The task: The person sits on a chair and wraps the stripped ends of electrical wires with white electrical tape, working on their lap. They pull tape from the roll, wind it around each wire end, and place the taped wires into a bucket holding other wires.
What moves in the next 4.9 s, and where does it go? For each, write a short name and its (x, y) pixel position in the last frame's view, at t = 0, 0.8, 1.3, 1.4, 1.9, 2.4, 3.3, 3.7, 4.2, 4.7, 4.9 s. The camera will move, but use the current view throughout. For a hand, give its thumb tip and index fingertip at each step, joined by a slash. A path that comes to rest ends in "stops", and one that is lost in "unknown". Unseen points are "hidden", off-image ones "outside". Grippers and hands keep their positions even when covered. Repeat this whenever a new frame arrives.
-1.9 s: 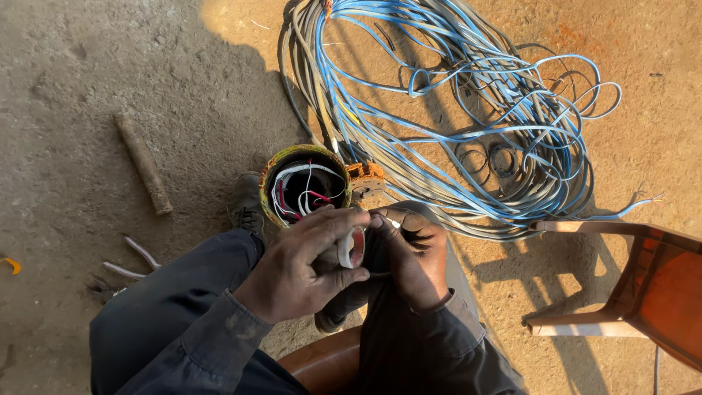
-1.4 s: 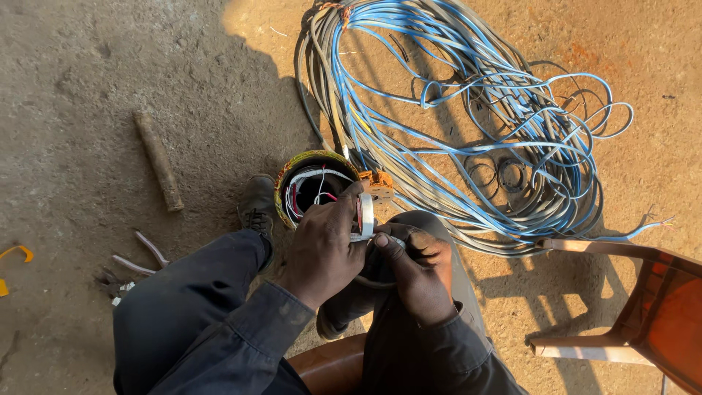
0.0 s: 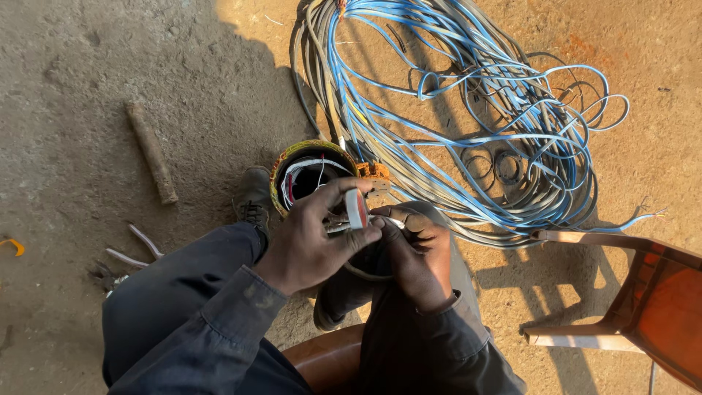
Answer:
white electrical tape roll: (355, 208) (365, 203) (359, 236) (357, 248) (364, 201) (360, 190) (365, 205) (360, 203) (349, 210) (352, 237) (357, 205)
grey cable with white taped wire ends: (373, 221) (374, 228) (379, 219) (374, 220) (371, 226) (365, 230) (361, 228) (377, 231) (367, 219) (349, 223) (358, 227)
left hand: (375, 235)/(370, 189) (381, 229)/(367, 184) (366, 258)/(365, 208) (358, 248)/(367, 222) (373, 227)/(364, 167) (378, 206)/(373, 204) (369, 236)/(359, 183) (381, 232)/(372, 192) (368, 237)/(360, 183) (360, 255)/(348, 202) (368, 227)/(358, 171)
right hand: (379, 226)/(373, 221) (380, 232)/(377, 225) (374, 222)/(367, 215) (372, 224)/(362, 219) (384, 225)/(376, 221) (379, 240)/(374, 230) (375, 234)/(368, 223) (376, 237)/(373, 228) (371, 228)/(366, 217) (365, 229)/(359, 218) (367, 232)/(362, 221)

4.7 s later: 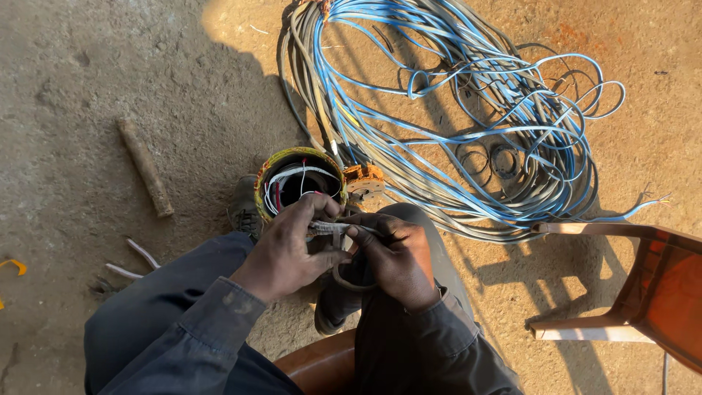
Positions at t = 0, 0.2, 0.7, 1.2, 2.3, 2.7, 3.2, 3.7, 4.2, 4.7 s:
white electrical tape roll: (342, 241) (346, 209) (324, 210) (326, 201) (337, 202) (338, 206) (333, 196) (347, 230) (353, 200) (383, 196)
grey cable with white taped wire ends: (339, 227) (348, 231) (359, 235) (348, 237) (346, 226) (354, 231) (361, 226) (359, 215) (354, 226) (370, 219)
left hand: (351, 259)/(336, 207) (359, 230)/(345, 175) (342, 233)/(337, 206) (345, 218)/(343, 202) (346, 225)/(332, 163) (350, 235)/(346, 193) (350, 218)/(344, 186) (353, 263)/(343, 228) (346, 227)/(336, 221) (360, 222)/(356, 224)
right hand: (355, 232)/(349, 222) (357, 236)/(352, 224) (381, 267)/(358, 209) (353, 246)/(349, 233) (354, 231)/(346, 222) (356, 239)/(350, 231) (360, 231)/(358, 228) (362, 216)/(354, 212) (365, 225)/(360, 224) (381, 213)/(375, 208)

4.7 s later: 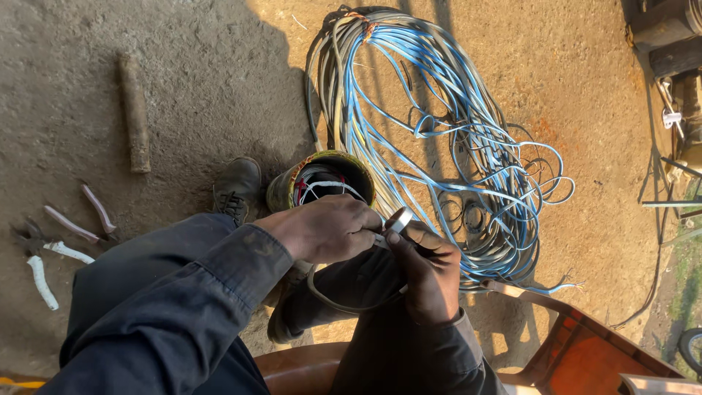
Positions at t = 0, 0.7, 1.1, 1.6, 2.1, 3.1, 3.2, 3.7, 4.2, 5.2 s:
white electrical tape roll: (398, 222) (401, 255) (385, 271) (390, 228) (399, 226) (384, 265) (391, 259) (406, 212) (419, 231) (381, 213)
grey cable with white taped wire ends: (380, 239) (389, 233) (388, 239) (383, 248) (384, 239) (394, 235) (390, 234) (390, 231) (402, 234) (389, 238)
left hand: (371, 240)/(363, 240) (387, 232)/(385, 231) (382, 257)/(367, 237) (381, 260)/(366, 245) (376, 248)/(368, 241) (385, 248)/(372, 237) (386, 247)/(369, 235) (385, 246)/(372, 233) (398, 232)/(393, 231) (382, 246)/(388, 220)
right hand: (393, 237)/(387, 230) (393, 279)/(391, 260) (395, 289)/(390, 282) (393, 241)/(386, 221) (401, 233)/(394, 243) (408, 299)/(396, 278) (432, 280)/(419, 273) (398, 217)/(397, 230) (414, 258)/(412, 245) (396, 225)/(384, 226)

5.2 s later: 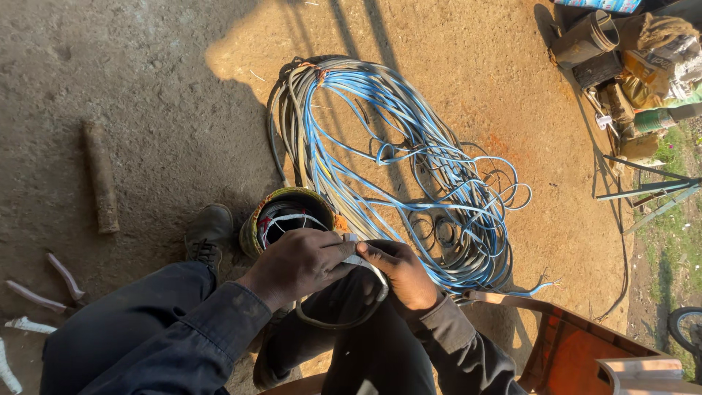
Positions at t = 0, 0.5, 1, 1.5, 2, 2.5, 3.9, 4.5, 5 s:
white electrical tape roll: (351, 240) (361, 217) (350, 284) (352, 238) (373, 231) (348, 302) hidden hidden hidden
grey cable with white taped wire ends: (360, 262) (361, 245) (352, 257) (355, 261) (360, 258) (358, 266) (358, 237) (340, 243) (332, 262)
left hand: (353, 271)/(356, 246) (351, 250)/(345, 236) (358, 254)/(354, 259) (358, 274)/(351, 253) (354, 263)/(353, 262) (355, 254)/(350, 254) (330, 392)/(323, 379) (269, 305)/(278, 268) (269, 311)/(269, 279)
right hand: (365, 249)/(356, 252) (369, 222)/(362, 227) (380, 316)/(360, 289) (367, 251)/(363, 258) (378, 244)/(372, 240) (356, 336)/(349, 320) (356, 244)/(337, 253) (333, 248)/(326, 229) (315, 244)/(310, 230)

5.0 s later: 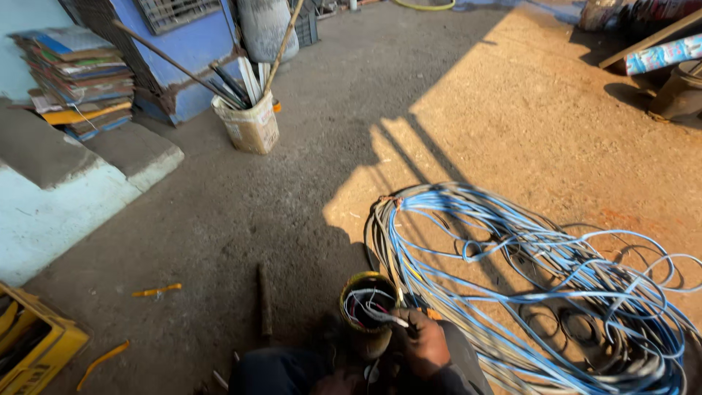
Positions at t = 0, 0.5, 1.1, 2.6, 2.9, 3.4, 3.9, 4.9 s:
yellow-rimmed metal cylinder (bucket): (369, 309) (369, 309) (378, 318) (376, 329) (375, 326) (375, 326) (370, 317) (377, 316)
left hand: (366, 391)/(368, 365) (354, 329)/(349, 323) (370, 327)/(363, 317) outside/(410, 375) outside/(412, 387) (429, 374)/(424, 389) (373, 337)/(365, 343) (355, 341)/(343, 346)
right hand: (398, 327)/(394, 316) (418, 299)/(404, 315) (399, 327)/(402, 320) (400, 323)/(406, 319) (400, 321)/(399, 311) (409, 318)/(410, 316) (398, 315)/(400, 319) (376, 347)/(367, 324)

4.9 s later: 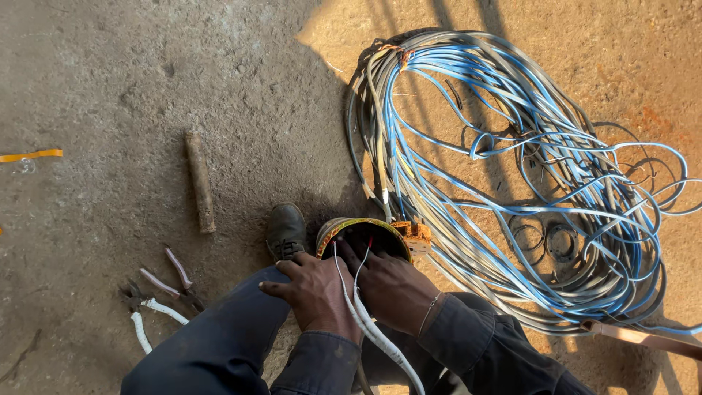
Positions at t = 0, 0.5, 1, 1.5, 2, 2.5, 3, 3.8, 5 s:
yellow-rimmed metal cylinder (bucket): (362, 250) (355, 258) (353, 260) (331, 253) (330, 254) (363, 255) (365, 266) (369, 273) (374, 261)
left hand: (327, 269)/(311, 270) (343, 313)/(316, 265) (327, 296)/(316, 301) (313, 293)/(297, 288) (301, 276)/(294, 282) (349, 281)/(336, 282) (368, 313)/(362, 329) (406, 386)/outside (397, 371)/(385, 368)
right hand: (355, 287)/(346, 253) (351, 300)/(347, 275) (354, 286)/(350, 283) (329, 274)/(331, 275) (329, 280)/(329, 279) (453, 296)/(444, 272) (414, 273)/(411, 258) (428, 285)/(425, 272) (397, 320)/(385, 296)

